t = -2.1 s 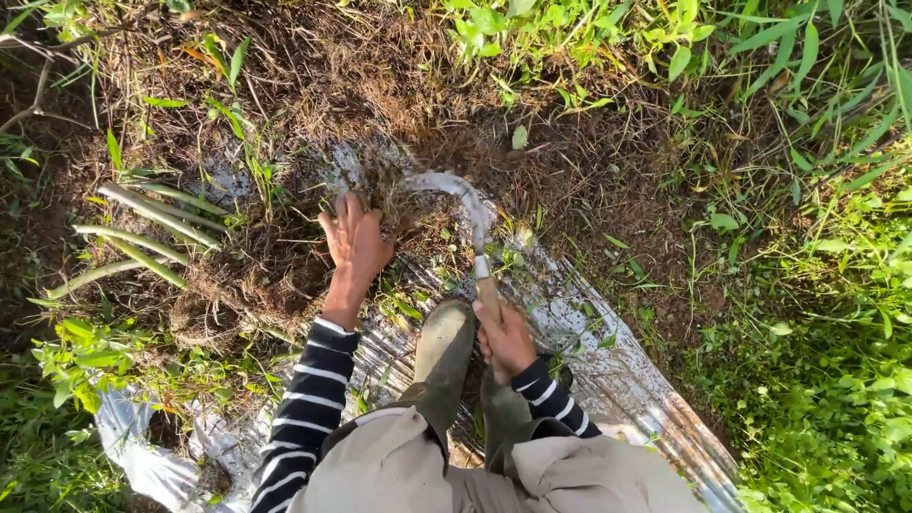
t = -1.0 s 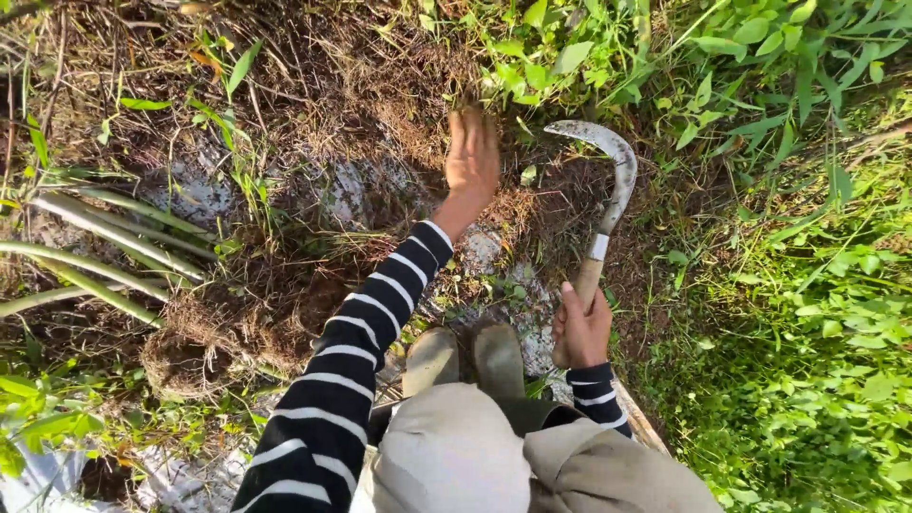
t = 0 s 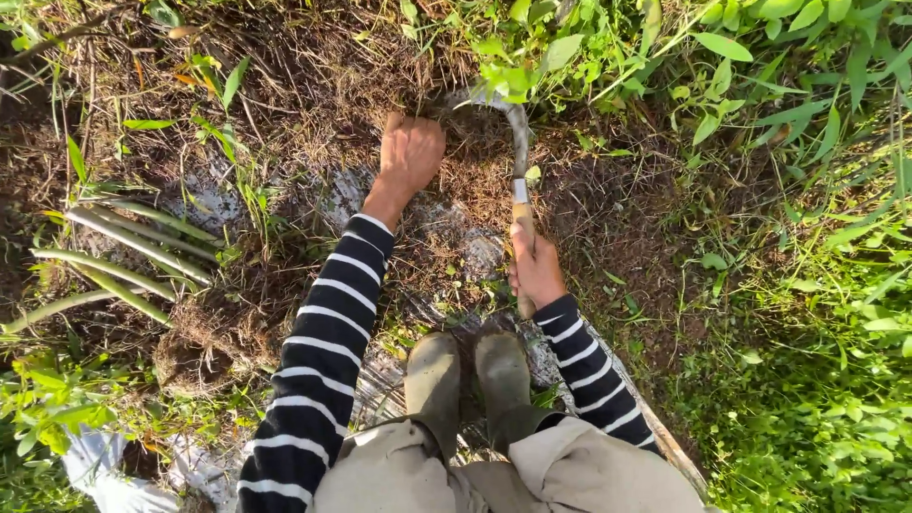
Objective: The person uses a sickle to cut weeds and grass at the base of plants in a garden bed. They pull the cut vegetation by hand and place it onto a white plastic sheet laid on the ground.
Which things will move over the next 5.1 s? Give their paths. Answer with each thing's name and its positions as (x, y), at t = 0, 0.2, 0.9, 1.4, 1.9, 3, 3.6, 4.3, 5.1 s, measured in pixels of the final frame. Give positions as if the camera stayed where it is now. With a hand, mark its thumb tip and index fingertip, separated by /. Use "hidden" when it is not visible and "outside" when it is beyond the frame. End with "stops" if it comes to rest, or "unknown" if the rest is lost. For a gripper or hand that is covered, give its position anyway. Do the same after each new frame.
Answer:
sickle with wooden handle: (520, 178) (526, 204) (551, 218) (541, 216) (511, 190) (505, 229) (525, 212) (495, 217) (502, 203)
handful of dry brown weeds: (413, 111) (410, 121) (370, 164) (402, 134) (398, 136) (382, 131) (384, 136) (377, 132) (344, 135)
left hand: (431, 147)/(427, 146) (432, 151)/(425, 150) (394, 206)/(383, 191) (447, 167)/(410, 145) (426, 168)/(408, 157) (415, 163)/(403, 166) (424, 184)/(396, 145) (396, 168)/(390, 166) (367, 172)/(367, 164)
right hand: (518, 239)/(509, 258) (520, 256)/(512, 282) (535, 277)/(525, 299) (527, 275)/(520, 298) (506, 247)/(502, 264) (506, 272)/(499, 297) (520, 267)/(511, 292) (501, 274)/(497, 301) (497, 259)/(489, 279)

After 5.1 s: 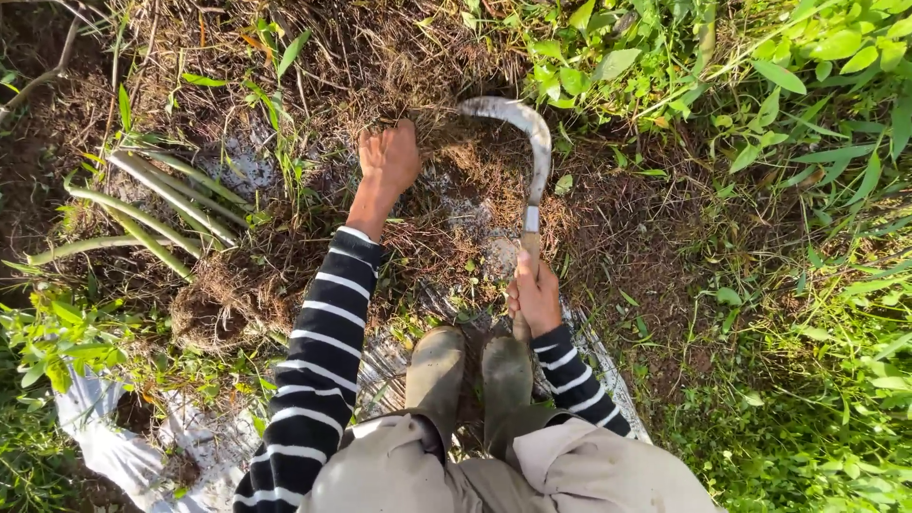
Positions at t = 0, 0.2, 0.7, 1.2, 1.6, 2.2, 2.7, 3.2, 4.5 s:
sickle with wooden handle: (534, 202) (512, 185) (500, 229) (493, 219) (499, 184) (454, 127) (447, 119) (447, 120) (459, 135)
handful of dry brown weeds: (390, 114) (385, 111) (370, 140) (324, 210) hidden hidden hidden hidden hidden
left hand: (406, 154)/(407, 146) (402, 154)/(403, 146) (366, 173)/(370, 161) (316, 236)/(317, 227) (405, 140)/(336, 102) (377, 145)/(361, 111) (376, 124)/(369, 115) (373, 116)/(377, 121) (382, 151)/(366, 128)
right hand: (522, 257)/(510, 275) (505, 242)/(496, 256) (502, 279)/(492, 293) (491, 274)/(485, 291) (495, 245)/(490, 261) (470, 187)/(481, 204) (458, 177)/(471, 198) (462, 177)/(472, 196) (472, 191)/(479, 209)

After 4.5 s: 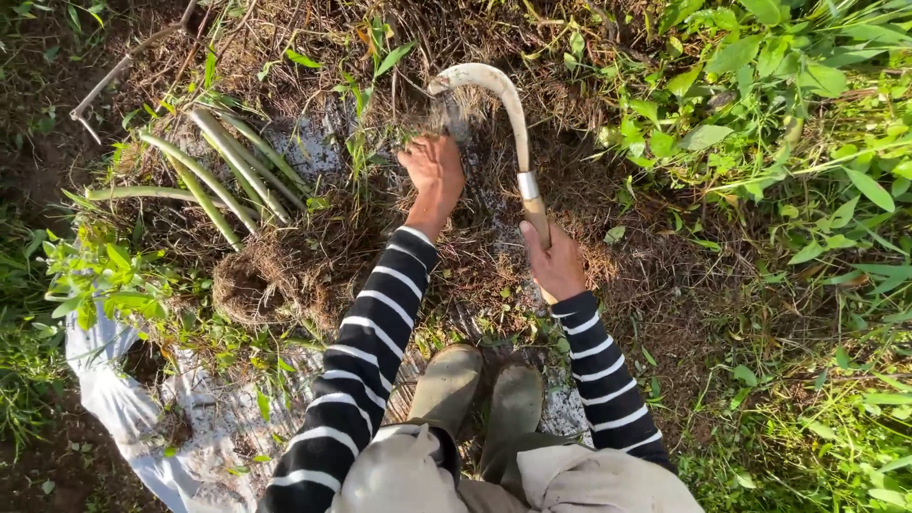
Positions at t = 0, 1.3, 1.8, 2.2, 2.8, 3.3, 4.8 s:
sickle with wooden handle: (524, 170) (563, 232) (534, 245) (528, 252) (535, 252) (536, 267) (450, 243)
large clump of brown roots and soil: (289, 271) (289, 271) (289, 271) (289, 271) (289, 271) (289, 271) (309, 269)
tuft of pale dry grass fibres: (445, 121) (467, 136) (433, 228) (438, 215) (414, 197) (419, 195) (208, 248)
left hand: (441, 165)/(431, 141) (478, 184)/(471, 175) (420, 258)/(419, 254) (450, 284)/(432, 203) (421, 268)/(397, 210) (396, 260)/(381, 206) (372, 311)/(283, 262)
right hand: (525, 227)/(526, 245) (551, 289)/(545, 308) (535, 304)/(527, 318) (524, 309)/(518, 324) (531, 312)/(527, 325) (532, 326)/(525, 344) (458, 319)/(480, 316)

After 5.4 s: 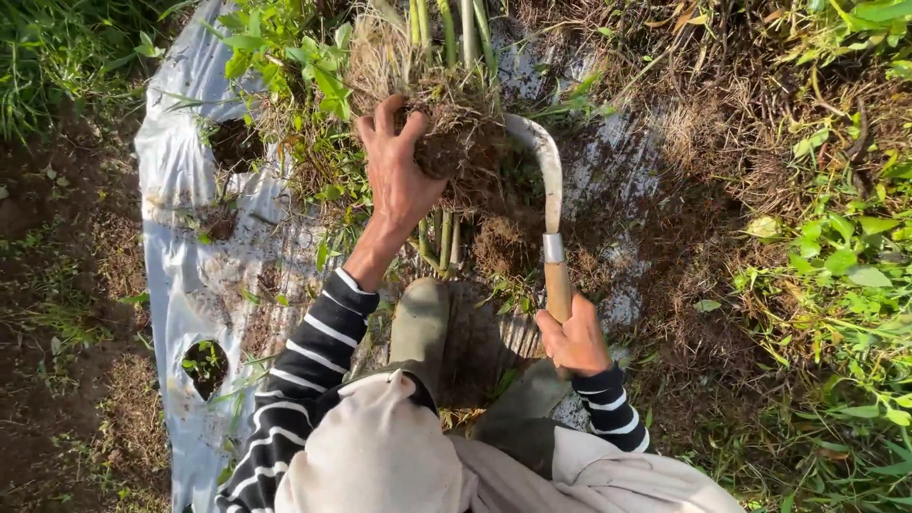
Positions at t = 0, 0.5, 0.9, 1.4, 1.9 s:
sickle with wooden handle: (553, 231) (489, 170) (539, 172) (658, 259) (601, 334)
large clump of brown roots and soil: (442, 128) (367, 92) stops
tuft of pale dry grass fibres: (379, 64) (294, 63) (294, 70) (282, 64) (282, 64)
left hand: (451, 151)/(431, 135) (408, 138)/(375, 101) (444, 192)/(399, 122) (500, 271)/(518, 249) (524, 247)/(546, 250)
right hand: (539, 311)/(548, 319) (486, 252)/(503, 257) (511, 236)/(518, 238) (590, 303)/(589, 307) (541, 369)/(537, 375)

